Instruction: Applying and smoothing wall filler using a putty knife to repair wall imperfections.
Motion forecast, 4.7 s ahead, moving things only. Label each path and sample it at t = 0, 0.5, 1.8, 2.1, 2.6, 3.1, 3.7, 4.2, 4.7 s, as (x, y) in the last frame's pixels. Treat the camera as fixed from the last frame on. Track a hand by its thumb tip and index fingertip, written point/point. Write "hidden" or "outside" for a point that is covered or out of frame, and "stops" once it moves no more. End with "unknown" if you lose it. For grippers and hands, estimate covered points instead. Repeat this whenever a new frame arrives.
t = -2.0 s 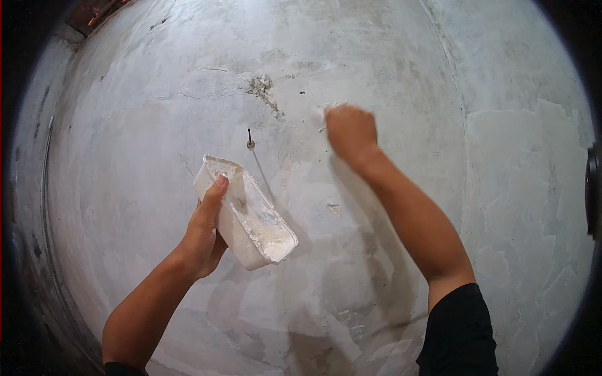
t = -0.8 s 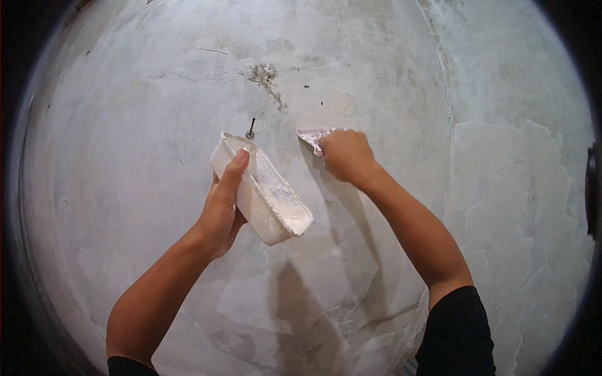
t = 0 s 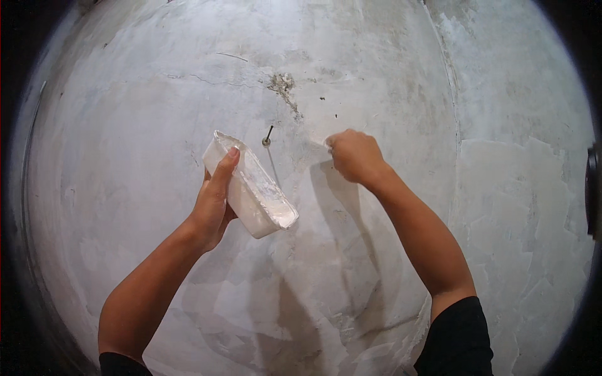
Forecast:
white plastic tub of filler: (251, 186) (256, 188) (248, 182) (251, 184) (257, 183) (256, 186) (246, 191) (246, 188) (239, 180)
red filler-coated putty knife: (325, 144) (322, 105) (362, 108) (353, 140) (382, 119) (333, 126) (314, 134) (347, 98) (331, 106)
left hand: (233, 147)/(244, 163) (241, 144)/(243, 159) (240, 129)/(228, 153) (237, 138)/(235, 154) (248, 135)/(254, 157) (245, 143)/(252, 164) (230, 153)/(232, 167) (231, 153)/(237, 167) (219, 142)/(242, 166)
right hand: (343, 154)/(338, 154) (320, 121)/(321, 124) (370, 123)/(365, 117) (358, 151)/(364, 152) (393, 123)/(392, 121) (346, 142)/(343, 137) (332, 145)/(332, 143) (358, 112)/(353, 105) (347, 118)/(342, 115)

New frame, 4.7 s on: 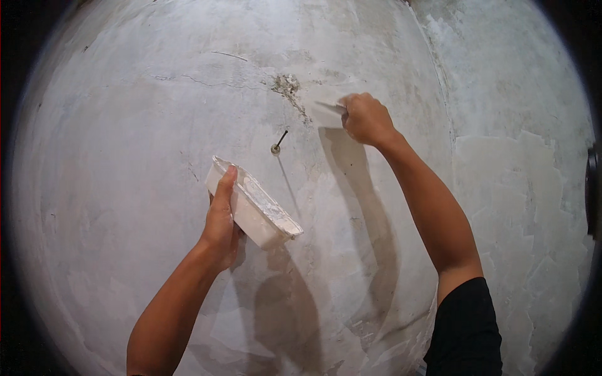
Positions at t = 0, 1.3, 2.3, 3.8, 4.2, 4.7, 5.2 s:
white plastic tub of filler: (254, 204) (255, 204) (258, 206) (250, 209) (254, 211) (222, 279) (239, 274)
red filler-coated putty knife: (333, 108) (298, 97) (298, 113) (313, 177) (314, 129) (297, 278) (297, 273)
left hand: (231, 168)/(247, 183) (236, 172)/(245, 180) (235, 177)/(253, 185) (225, 176)/(249, 184) (225, 177)/(252, 184) (197, 256)/(227, 256) (220, 261)/(230, 261)
right hand: (352, 122)/(345, 118) (308, 95)/(310, 92) (311, 127)/(310, 121) (326, 187)/(322, 186) (332, 144)/(329, 141) (296, 291)/(299, 275) (298, 282)/(299, 276)

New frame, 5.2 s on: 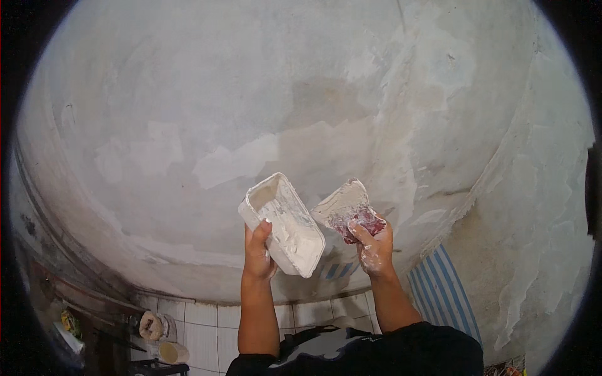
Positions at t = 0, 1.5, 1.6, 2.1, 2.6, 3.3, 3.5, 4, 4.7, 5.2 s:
white plastic tub of filler: (283, 224) (291, 224) (292, 222) (291, 223) (292, 226) (325, 221) (334, 224) (330, 228) (337, 232) (338, 234)
red filler-coated putty knife: (349, 211) (355, 223) (354, 225) (341, 245) (354, 231) (379, 235) (382, 234) (376, 239) (365, 233) (354, 233)
left hand: (259, 221)/(269, 203) (266, 223)/(278, 205) (268, 222)/(280, 204) (275, 221)/(280, 199) (268, 229)/(277, 205) (327, 243)/(307, 189) (334, 243)/(324, 192) (319, 239)/(324, 189) (319, 237)/(337, 194) (318, 237)/(335, 196)
right hand: (351, 225)/(351, 213) (359, 239)/(359, 224) (357, 240)/(357, 228) (342, 263)/(339, 258) (356, 245)/(354, 233) (390, 240)/(388, 236) (392, 239)/(392, 237) (384, 238)/(385, 237) (357, 238)/(358, 238) (350, 238)/(350, 238)

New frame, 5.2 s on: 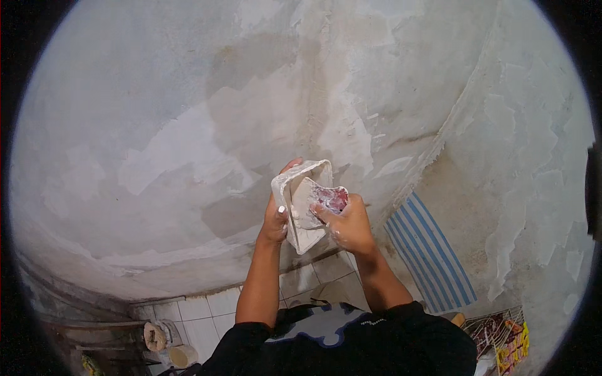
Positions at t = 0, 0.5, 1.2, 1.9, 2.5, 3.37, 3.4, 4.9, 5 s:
white plastic tub of filler: (301, 204) (302, 200) (284, 218) (294, 210) (293, 205) (283, 206) (285, 205) (286, 188) (281, 184)
red filler-coated putty knife: (318, 201) (318, 201) (383, 158) (400, 87) (343, 90) (348, 55) (349, 50) (351, 91) (337, 103)
left hand: (281, 211)/(296, 162) (276, 201)/(299, 165) (266, 230)/(256, 157) (288, 221)/(251, 162) (286, 221)/(249, 159) (275, 223)/(237, 163) (276, 223)/(239, 161) (257, 213)/(238, 149) (253, 204)/(238, 143)
right hand: (314, 207)/(314, 206) (317, 204)/(314, 196) (397, 174)/(393, 150) (398, 104)/(402, 94) (333, 108)/(333, 106) (341, 67)/(340, 59) (340, 68)/(339, 61) (343, 104)/(347, 101) (337, 113)/(342, 109)

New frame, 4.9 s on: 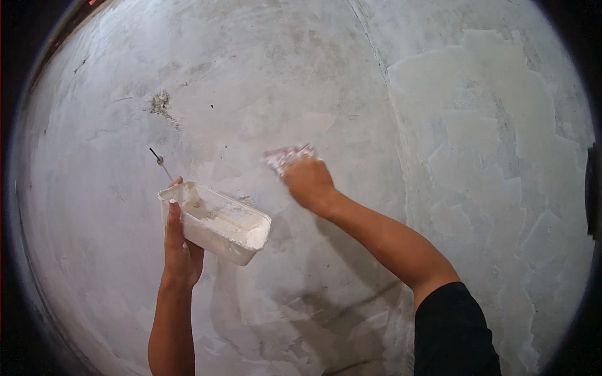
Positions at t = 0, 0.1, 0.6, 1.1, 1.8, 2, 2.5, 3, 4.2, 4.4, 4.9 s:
white plastic tub of filler: (217, 222) (215, 221) (215, 227) (217, 224) (212, 232) (210, 235) (196, 239) (207, 238) (210, 233) stops
red filler-coated putty knife: (289, 158) (275, 167) (323, 100) (289, 116) (306, 107) (298, 108) (271, 116) (276, 135) (270, 147) (312, 101) (244, 158)
left hand: (167, 201)/(181, 182) (169, 199)/(184, 184) (175, 203)/(183, 191) (176, 201)/(183, 185) (170, 215)/(179, 200) (164, 219)/(175, 204) (153, 223)/(157, 206) (165, 221)/(170, 204) (170, 214)/(175, 197) (174, 211)/(178, 194) (177, 213)/(179, 195)
right hand: (286, 171)/(293, 171) (278, 175)/(286, 175) (331, 108)/(331, 109) (285, 132)/(288, 129) (312, 114)/(313, 116) (310, 114)/(310, 118) (285, 125)/(282, 122) (282, 143)/(287, 141) (280, 153)/(285, 157) (318, 114)/(319, 114) (259, 159)/(260, 160)

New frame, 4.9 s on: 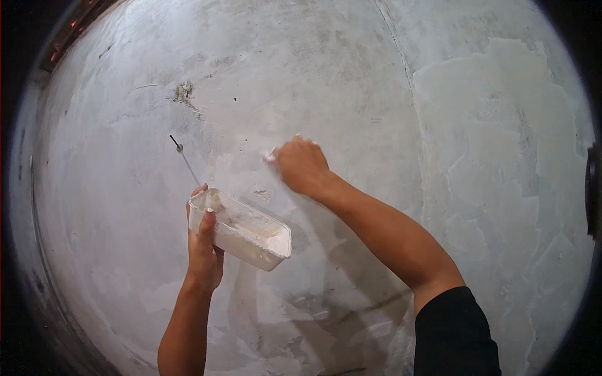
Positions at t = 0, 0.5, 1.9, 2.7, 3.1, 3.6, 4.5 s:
white plastic tub of filler: (241, 228) (277, 213) (253, 217) (246, 211) stops
red filler-coated putty knife: (272, 156) (340, 123) (316, 117) (350, 104) (271, 163) (283, 170) (317, 125)
left hand: (208, 210)/(206, 189) (247, 194)/(241, 174) (222, 200)/(213, 186) (223, 196)/(208, 175) (229, 199)/(207, 179) (226, 200)/(203, 182) (229, 198)/(196, 177)
right hand: (287, 158)/(287, 159) (344, 141)/(347, 141) (314, 132)/(316, 132) (354, 112)/(354, 109) (292, 168)/(286, 163) (294, 179)/(292, 173) (323, 142)/(321, 139)

